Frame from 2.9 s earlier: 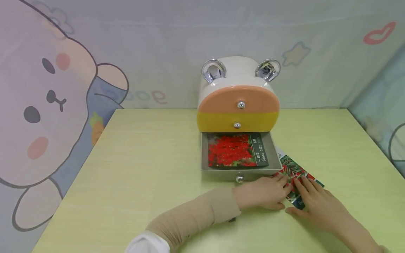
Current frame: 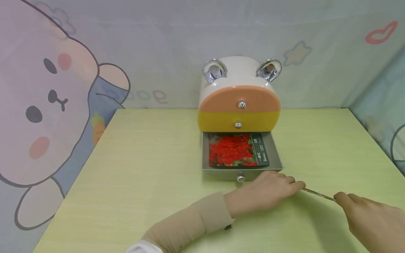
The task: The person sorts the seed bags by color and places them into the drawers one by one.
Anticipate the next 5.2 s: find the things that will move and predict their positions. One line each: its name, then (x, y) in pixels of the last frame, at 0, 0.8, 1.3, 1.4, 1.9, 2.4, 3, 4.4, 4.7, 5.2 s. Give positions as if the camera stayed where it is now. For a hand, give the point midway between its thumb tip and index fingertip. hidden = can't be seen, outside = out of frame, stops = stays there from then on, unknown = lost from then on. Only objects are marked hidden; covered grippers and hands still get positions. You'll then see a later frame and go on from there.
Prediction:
red-flower seed packet with white and teal ends: (313, 193) (303, 186) (279, 176) (272, 175) (245, 162) (242, 153) (240, 148) stops
left hand: (285, 182) (262, 176) (239, 172) (235, 171) (221, 162) (224, 158) (223, 155) (214, 124) (210, 112) (210, 105)
right hand: (333, 201) (326, 188) (302, 180) (296, 178) (270, 165) (259, 159) (254, 154) (239, 182) stops

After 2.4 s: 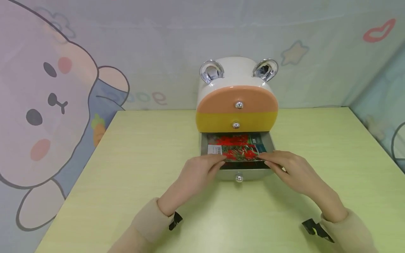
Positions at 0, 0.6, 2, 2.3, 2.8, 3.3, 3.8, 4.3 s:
gray-green drawer with silver knob: (239, 159) (239, 159) (239, 159) (239, 159) (239, 159) (239, 158) (240, 155) (237, 145)
left hand: (222, 159) (222, 155) (211, 124) (207, 113) (208, 106) stops
right hand: (257, 159) (252, 154) (237, 182) (235, 183) (237, 180) (238, 179) (234, 176) (231, 162)

